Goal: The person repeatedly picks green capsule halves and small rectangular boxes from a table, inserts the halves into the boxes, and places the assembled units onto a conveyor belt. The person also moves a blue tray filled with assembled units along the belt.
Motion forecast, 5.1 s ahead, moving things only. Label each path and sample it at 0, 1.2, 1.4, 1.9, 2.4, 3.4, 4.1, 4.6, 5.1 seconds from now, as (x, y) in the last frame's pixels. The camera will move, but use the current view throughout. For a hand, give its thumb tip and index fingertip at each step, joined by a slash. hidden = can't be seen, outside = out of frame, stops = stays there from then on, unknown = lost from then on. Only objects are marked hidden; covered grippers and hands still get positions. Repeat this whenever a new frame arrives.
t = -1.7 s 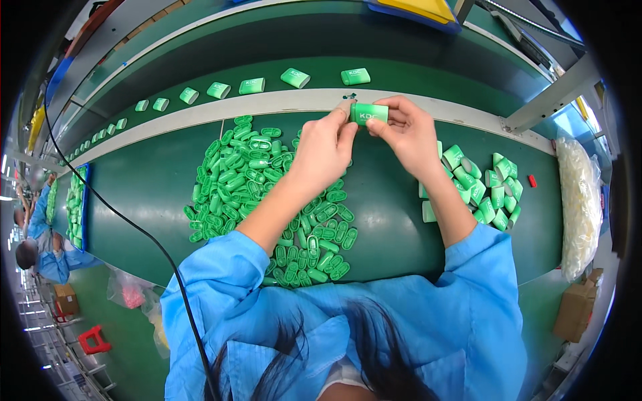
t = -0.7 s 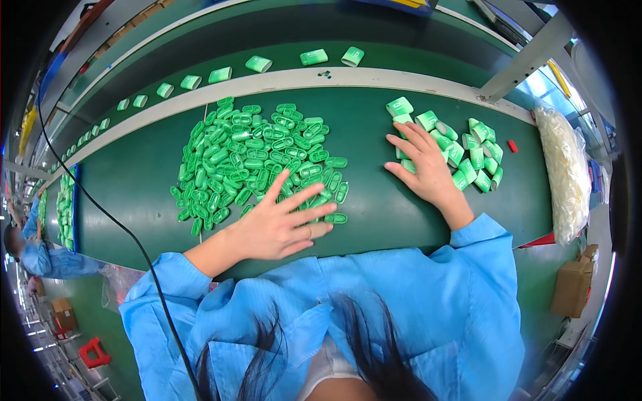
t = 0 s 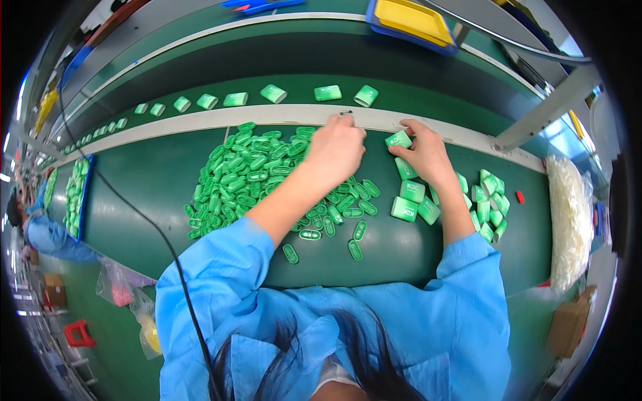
green KDC box: (398, 140) (390, 128) (378, 126) (382, 132) (381, 135) (382, 131) (384, 99) (358, 101) (358, 101)
green KDC box: (405, 167) (405, 167) (405, 167) (405, 167) (405, 167) (405, 167) (405, 167) (404, 166) (378, 132)
green oval capsule half: hidden (380, 117) (371, 119) (378, 125) (370, 131) (367, 131) hidden hidden hidden
left hand: (358, 146)/(359, 137) (380, 132)/(375, 120) (371, 133)/(368, 127) (377, 139)/(379, 135) (370, 141)/(369, 135) (367, 141)/(366, 120) (326, 120)/(332, 97) (335, 133)/(333, 125) (362, 136)/(364, 122)
right hand: (395, 150)/(405, 127) (403, 125)/(401, 114) (395, 126)/(390, 115) (400, 132)/(394, 121) (388, 141)/(384, 130) (384, 142)/(384, 129) (388, 104)/(391, 100) (408, 173)/(409, 149) (389, 137)/(387, 123)

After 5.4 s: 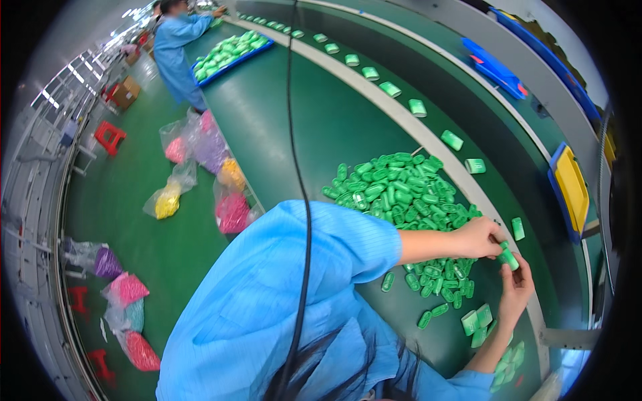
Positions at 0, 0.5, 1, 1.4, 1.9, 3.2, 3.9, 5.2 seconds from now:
green KDC box: (509, 258) (508, 257) (510, 263) (517, 265) (513, 267) (493, 229) (535, 245) (534, 228)
green KDC box: (483, 315) (483, 315) (483, 315) (483, 315) (483, 315) (483, 315) (483, 315) (522, 265)
left hand: (497, 254)/(500, 246) (503, 254)/(506, 249) (506, 263)/(505, 260) (497, 258)/(503, 247) (487, 249)/(497, 238) (480, 217)/(489, 203) (473, 241)/(482, 238) (508, 272)/(513, 265)
right hand: (507, 264)/(513, 254) (516, 263)/(518, 253) (514, 273)/(518, 259) (505, 269)/(509, 257) (495, 265)/(501, 253) (482, 245)/(488, 245) (533, 242)/(535, 241) (522, 270)/(521, 260)

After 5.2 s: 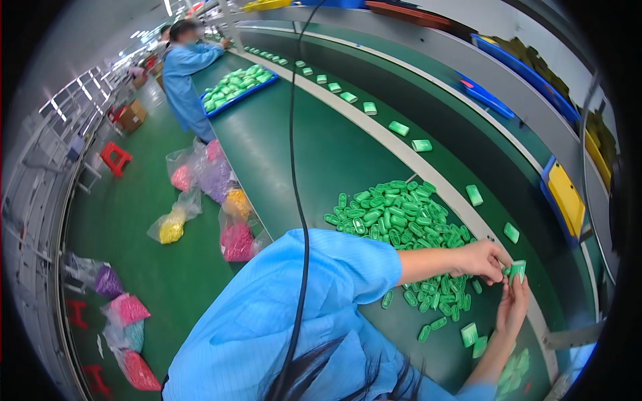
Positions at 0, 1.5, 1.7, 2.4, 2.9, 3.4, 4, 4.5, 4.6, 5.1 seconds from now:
green KDC box: (517, 271) (511, 279) (513, 280) (514, 283) (512, 278) (511, 268) (534, 259) stops
green KDC box: hidden hidden hidden hidden hidden hidden (507, 322) (506, 284) (507, 277) (499, 278)
green oval capsule half: (507, 271) (494, 262) (495, 263) (495, 268) hidden hidden hidden hidden hidden hidden
left hand: (503, 279)/(508, 272) (492, 267)/(495, 262) (491, 269)/(494, 259) (490, 275)/(494, 262) (489, 268)/(502, 257) (488, 262)/(500, 247) (472, 280)/(476, 276) (488, 275)/(496, 266) (491, 268)/(496, 261) (488, 273)/(493, 262)
right hand: (517, 276)/(517, 267) (501, 279)/(501, 273) (500, 279)/(501, 272) (500, 283)/(503, 274) (497, 280)/(505, 272) (498, 270)/(502, 265) (507, 281)/(514, 272) (501, 293)/(504, 285) (504, 283)/(505, 274) (494, 283)/(499, 273)

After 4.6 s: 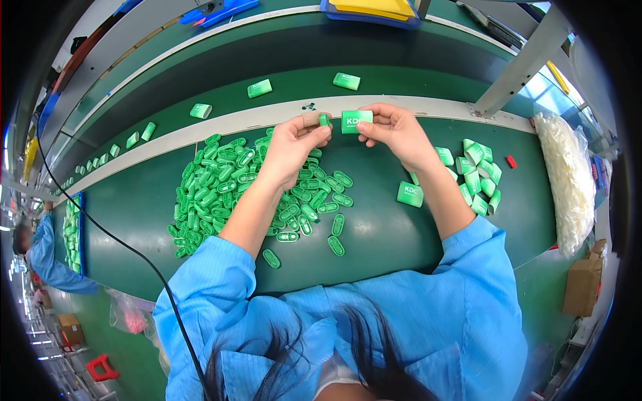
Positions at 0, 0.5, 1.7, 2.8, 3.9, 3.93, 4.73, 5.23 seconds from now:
green KDC box: (356, 121) (350, 132) (309, 88) stops
green KDC box: hidden hidden (413, 144) (344, 155) (342, 126) stops
green oval capsule half: (324, 120) (332, 132) hidden hidden hidden hidden hidden hidden
green oval capsule half: hidden hidden (361, 176) (334, 120) (327, 126) (327, 126) hidden hidden
left hand: (331, 133)/(334, 121) (334, 139)/(332, 124) (351, 178)/(358, 166) (337, 128)/(335, 116) (328, 133)/(326, 119) (329, 134)/(326, 119) (336, 132)/(329, 116) (340, 138)/(330, 107)
right hand: (360, 128)/(354, 120) (353, 138)/(349, 125) (412, 150)/(418, 130) (355, 156)/(358, 141) (348, 130)/(342, 116) (349, 132)/(343, 117) (360, 127)/(358, 110) (361, 126)/(358, 106)

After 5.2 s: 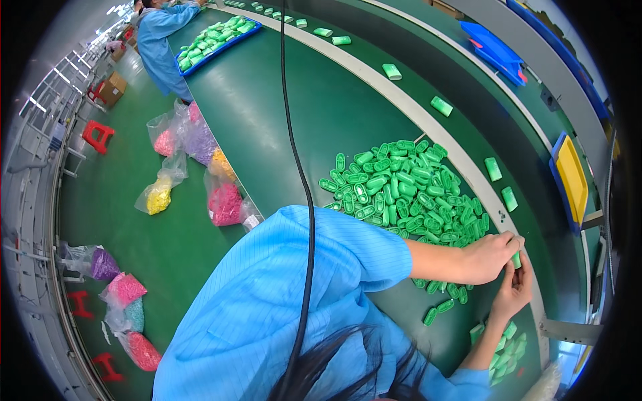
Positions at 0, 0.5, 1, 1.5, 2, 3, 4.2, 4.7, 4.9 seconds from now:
green KDC box: (516, 258) (531, 230) stops
green KDC box: hidden hidden hidden (487, 276) (481, 274) (507, 255) (513, 246) (524, 231) (512, 205)
green oval capsule half: hidden hidden hidden hidden (501, 237) (507, 245) (516, 241) hidden hidden
left hand: (501, 259)/(518, 238) (423, 330)/(450, 321) (467, 294)/(485, 272) (490, 247)/(496, 241) (501, 245)/(507, 234) (505, 252)/(509, 240) (515, 250)/(524, 237) (497, 230)/(499, 225) (483, 241)/(489, 233)
right hand: (510, 264)/(522, 252) (546, 257)/(552, 250) (528, 338)/(527, 326) (530, 296)/(530, 287) (483, 284)/(487, 263) (513, 265)/(514, 256) (517, 260)/(524, 252) (530, 238)/(533, 237) (521, 259)/(528, 249)

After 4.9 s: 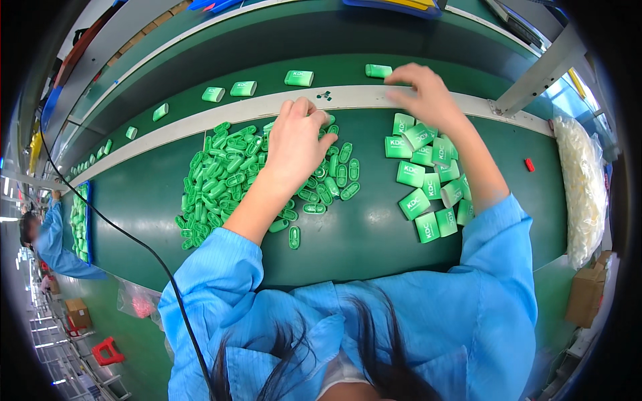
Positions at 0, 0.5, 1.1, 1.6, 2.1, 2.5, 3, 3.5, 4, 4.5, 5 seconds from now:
green KDC box: (398, 146) (384, 134) (377, 127) (375, 125) (374, 115) (387, 74) (347, 83) stops
green KDC box: (410, 173) (410, 173) (410, 173) (410, 173) (410, 173) (410, 173) (402, 173) (393, 173) (399, 170) (399, 146) (382, 110)
green oval capsule half: (331, 131) (343, 120) (347, 111) (358, 122) hidden hidden hidden hidden hidden hidden hidden
green oval capsule half: hidden hidden hidden hidden hidden hidden (358, 123) (354, 123) (329, 106) (301, 89) (362, 104)
left hand: (329, 134)/(326, 123) (344, 132)/(349, 116) (350, 119)/(353, 105) (359, 133)/(357, 112) (362, 130)/(356, 97) (360, 153)/(354, 143) (364, 125)/(366, 106) (358, 135)/(359, 115) (139, 124)/(142, 119) (303, 96)/(310, 86) (362, 113)/(364, 99)
right hand: (392, 97)/(391, 83) (380, 145)/(383, 124) (375, 132)/(373, 122) (377, 130)/(375, 115) (373, 123)/(379, 109) (394, 76)/(400, 66) (402, 172)/(397, 160) (400, 180)/(390, 151) (400, 181)/(399, 153) (397, 161)/(392, 130) (386, 122)/(380, 100)

